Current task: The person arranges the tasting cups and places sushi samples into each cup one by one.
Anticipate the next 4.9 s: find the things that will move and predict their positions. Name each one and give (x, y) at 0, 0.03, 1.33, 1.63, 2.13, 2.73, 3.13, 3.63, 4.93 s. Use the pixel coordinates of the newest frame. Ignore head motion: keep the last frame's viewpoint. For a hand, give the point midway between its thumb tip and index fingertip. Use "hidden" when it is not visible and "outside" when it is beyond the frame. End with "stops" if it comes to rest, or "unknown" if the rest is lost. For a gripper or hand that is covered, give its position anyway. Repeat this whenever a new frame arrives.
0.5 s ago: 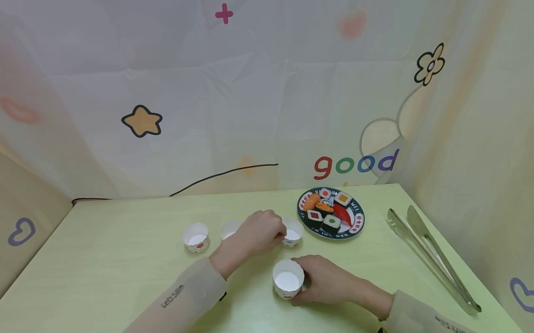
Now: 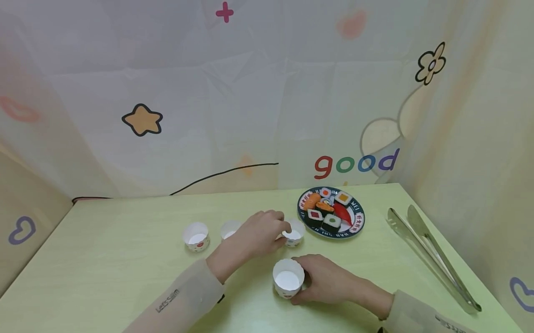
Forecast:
left hand: (288, 233) (288, 233) (286, 266) (282, 274) (279, 278) (279, 277) (280, 277) (279, 278) (280, 273)

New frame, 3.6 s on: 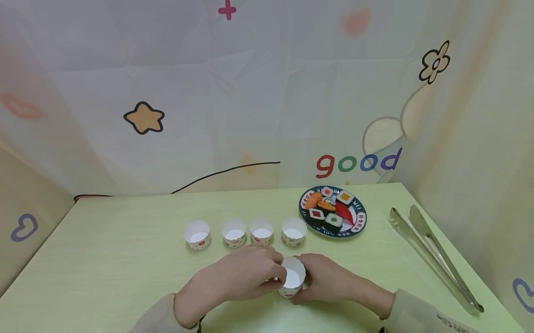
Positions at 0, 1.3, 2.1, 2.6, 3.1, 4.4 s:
white patterned paper cup: (292, 274) (291, 270) (289, 265) (284, 263) (275, 261) (227, 261)
left hand: (280, 277) (282, 272) (278, 266) (274, 263) (267, 260) (225, 259)

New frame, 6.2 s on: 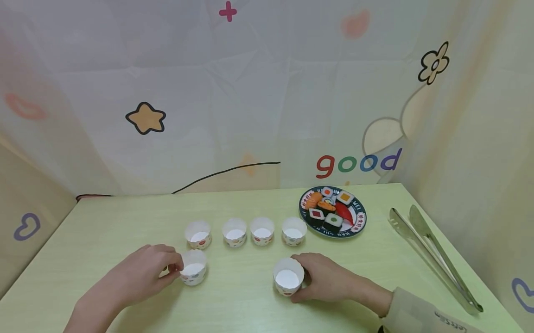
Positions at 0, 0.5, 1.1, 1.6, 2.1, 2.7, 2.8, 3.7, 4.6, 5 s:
left hand: (189, 267) (192, 259) (210, 259) (231, 261) (246, 264) (264, 265) (266, 266) (275, 273) stops

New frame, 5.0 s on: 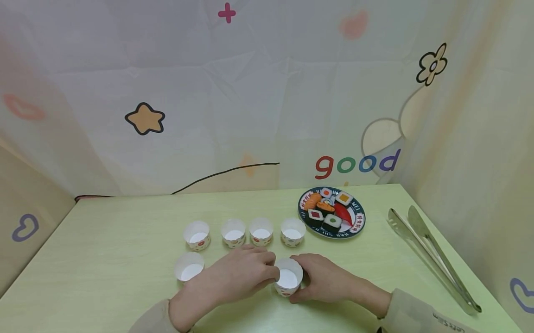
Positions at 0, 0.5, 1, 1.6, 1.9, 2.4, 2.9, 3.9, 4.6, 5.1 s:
white patterned paper cup: (288, 277) (288, 274) (289, 273) (289, 271) (289, 270) (289, 269) (284, 264) (265, 255) (254, 254) (246, 256)
left hand: (274, 273) (274, 271) (274, 269) (275, 268) (276, 267) (277, 265) (272, 261) (256, 253) (246, 252) (240, 253)

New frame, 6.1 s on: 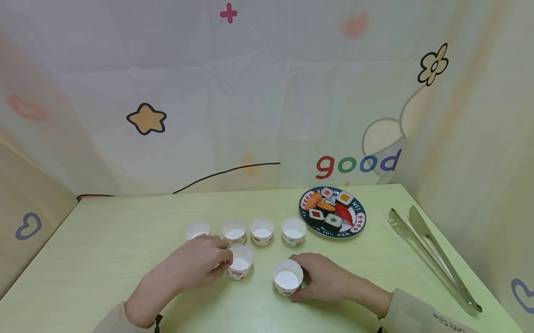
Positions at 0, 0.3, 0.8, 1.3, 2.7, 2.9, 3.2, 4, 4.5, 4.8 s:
left hand: (230, 259) (224, 261) (225, 260) (235, 261) (257, 261) (261, 260) (268, 261) (273, 270) stops

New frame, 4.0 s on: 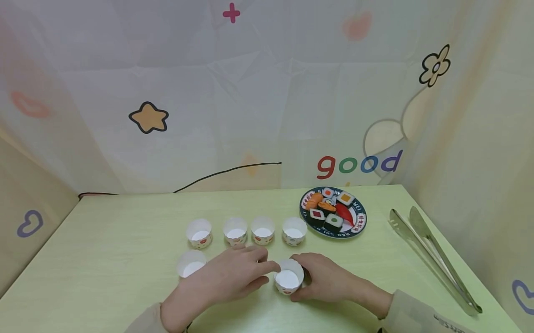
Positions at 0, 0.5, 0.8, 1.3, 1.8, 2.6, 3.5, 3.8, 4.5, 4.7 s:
white patterned paper cup: (289, 277) (289, 277) (289, 277) (289, 276) (289, 276) (289, 276) (291, 271) (290, 269) (288, 266) (287, 263)

